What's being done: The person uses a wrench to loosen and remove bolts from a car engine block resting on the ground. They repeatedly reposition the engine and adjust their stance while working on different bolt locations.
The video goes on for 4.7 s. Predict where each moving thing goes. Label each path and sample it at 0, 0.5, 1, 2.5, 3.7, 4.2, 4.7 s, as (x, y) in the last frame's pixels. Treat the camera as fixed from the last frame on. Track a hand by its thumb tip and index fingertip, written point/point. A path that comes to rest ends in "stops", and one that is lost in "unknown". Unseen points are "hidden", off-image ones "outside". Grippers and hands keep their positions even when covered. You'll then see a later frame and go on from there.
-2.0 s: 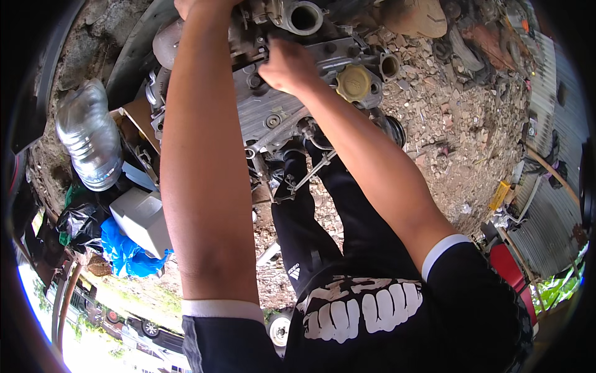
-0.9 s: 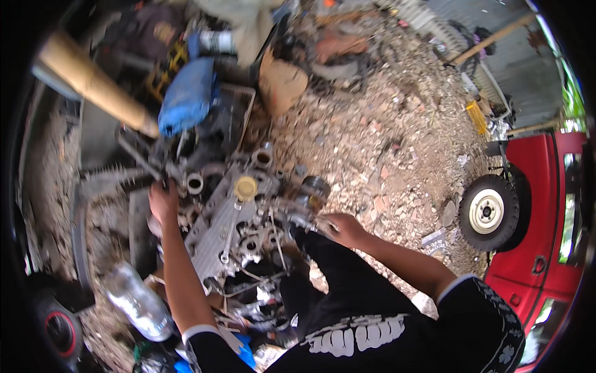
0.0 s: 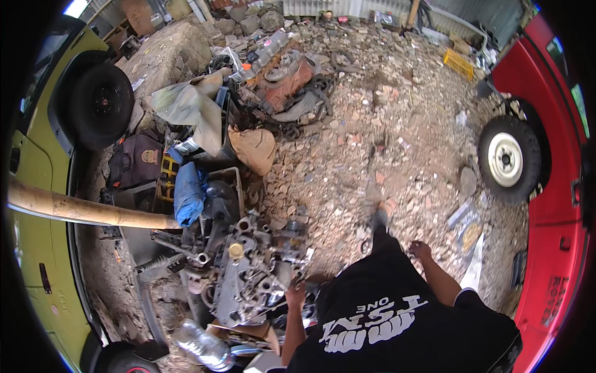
silver combination wrench: hidden hidden (376, 115) (360, 179) hidden hidden (394, 117)
left hand: (300, 284)/(294, 279) (325, 259)/(322, 255) (307, 178)/(301, 179) (432, 219)/(429, 220) (436, 245)/(434, 241) (392, 250)/(389, 248) (385, 200)/(381, 201)
right hand: (407, 249)/(406, 249) (412, 174)/(414, 173) (371, 126)/(373, 129) (384, 169)/(378, 170) (369, 152)/(366, 148) (418, 144)/(419, 143) (394, 120)/(393, 121)

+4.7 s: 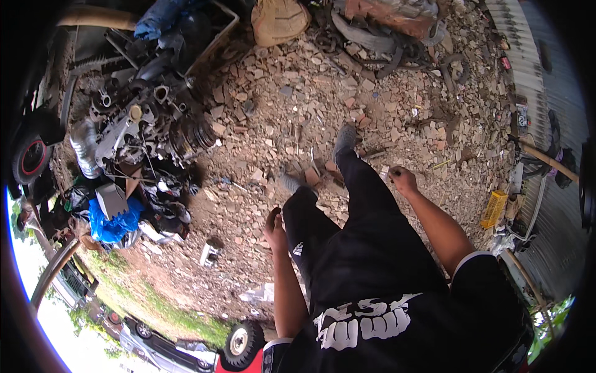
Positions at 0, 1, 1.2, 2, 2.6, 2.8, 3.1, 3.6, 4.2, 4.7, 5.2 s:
silver combination wrench: (395, 173) (281, 140) (281, 142) (326, 144) (375, 149) (394, 126) (382, 72) (310, 37) (207, 15) (198, 79) (176, 89)
left hand: (276, 215)/(276, 209) (320, 167)/(324, 167) (323, 168)/(329, 168) (318, 173)/(323, 171) (274, 182)/(272, 177) (253, 170)/(249, 163) (228, 129)/(226, 122) (204, 108)/(205, 103) (232, 147)/(230, 145) (266, 160)/(262, 159) (254, 186)/(252, 183)
right hand: (390, 174)/(390, 171) (290, 133)/(286, 130) (288, 136)/(284, 132) (335, 158)/(335, 157) (376, 149)/(378, 145) (390, 125)/(391, 122) (375, 72)/(377, 67) (283, 12)/(283, 9) (207, 17)/(206, 17) (200, 84)/(201, 85) (176, 94)/(176, 94)

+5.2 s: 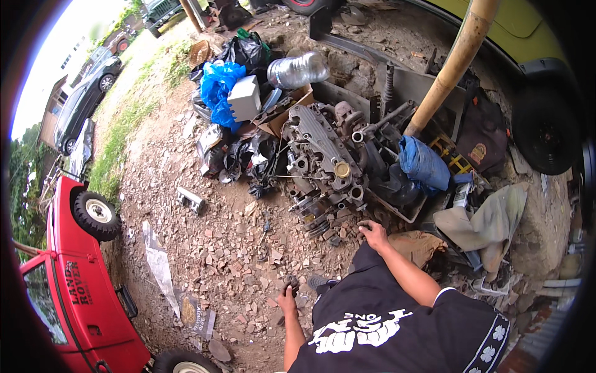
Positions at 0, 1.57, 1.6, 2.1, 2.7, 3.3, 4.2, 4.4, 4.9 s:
silver combination wrench: (364, 225) (333, 165) (343, 170) (342, 130) (346, 130) (346, 139) (346, 134) (342, 131) (350, 147)
left hand: (288, 287)/(288, 283) (240, 177)/(243, 178) (248, 172)/(251, 173) (320, 123)/(321, 117) (325, 130)/(323, 128) stops
right hand: (361, 228)/(360, 223) (336, 168)/(341, 168) (345, 172)/(348, 172) (347, 134)/(348, 130) (347, 130)/(348, 127) (348, 141)/(349, 136) (348, 135)/(350, 132) (343, 129)/(345, 128) (353, 152)/(353, 146)

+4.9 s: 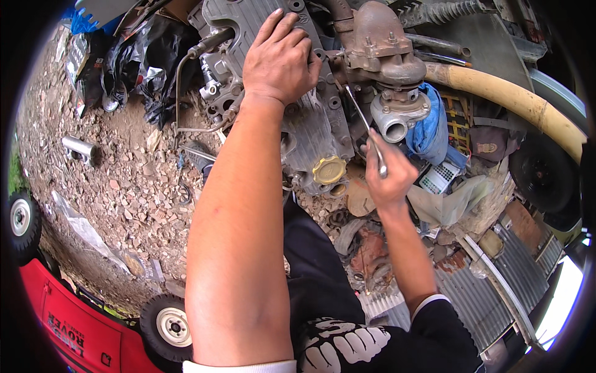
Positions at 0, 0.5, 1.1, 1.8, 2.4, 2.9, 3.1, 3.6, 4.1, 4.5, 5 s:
silver combination wrench: (366, 128) (403, 181) (341, 112) (340, 133) (340, 128) (355, 134) (358, 136) (336, 134) (337, 118) (334, 114) (338, 117)
left hand: (309, 52)/(304, 43) (307, 53)/(303, 44) (306, 51)/(302, 44) (304, 54)/(303, 44) (306, 51)/(304, 44) (313, 53)/(308, 28) (330, 35)/(319, 12) (420, 51)/(391, 31) (416, 47)/(395, 34) (415, 46)/(398, 33) (418, 46)/(403, 33)
right hand: (370, 144)/(374, 131) (407, 174)/(398, 169) (336, 112)/(355, 89) (338, 133)/(352, 102) (333, 123)/(350, 89) (354, 132)/(360, 120) (355, 131)/(360, 124) (333, 137)/(346, 100) (327, 122)/(340, 89) (323, 116)/(339, 82) (329, 118)/(341, 86)

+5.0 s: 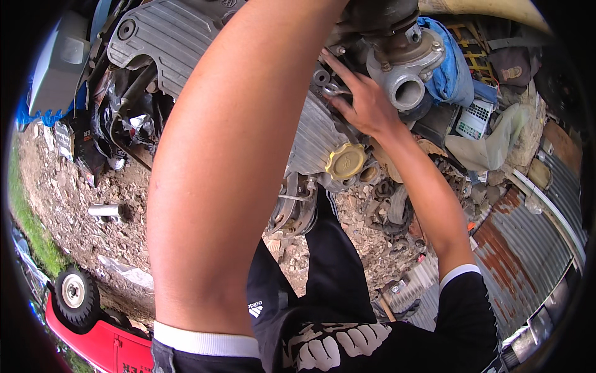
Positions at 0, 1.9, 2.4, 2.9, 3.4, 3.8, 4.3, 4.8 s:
silver combination wrench: (336, 91) (352, 83) (351, 81) (353, 77) (366, 99) (376, 99) (357, 67) (368, 83)
right hand: (326, 95)/(325, 53) (374, 108)/(372, 100) (369, 107)/(365, 97) (379, 109)/(381, 106) (382, 120)/(381, 105) (391, 115)/(388, 105) (374, 80)/(379, 78) (396, 104)/(394, 95)

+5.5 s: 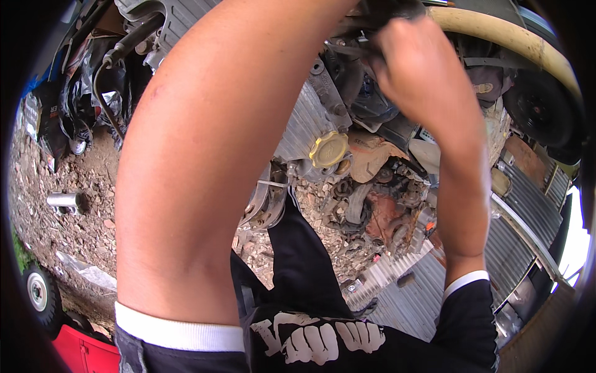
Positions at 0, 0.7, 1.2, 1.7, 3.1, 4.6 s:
silver combination wrench: (354, 50) (353, 206) (303, 295) (271, 297) (367, 116) (341, 126)
left hand: outside outside (151, 185)/(156, 165) (64, 171)/(69, 160) outside outside
right hand: (392, 50)/(391, 37) (368, 239)/(360, 236) (289, 312)/(283, 315) (253, 312)/(243, 304) (376, 139)/(374, 137) (334, 119)/(331, 110)

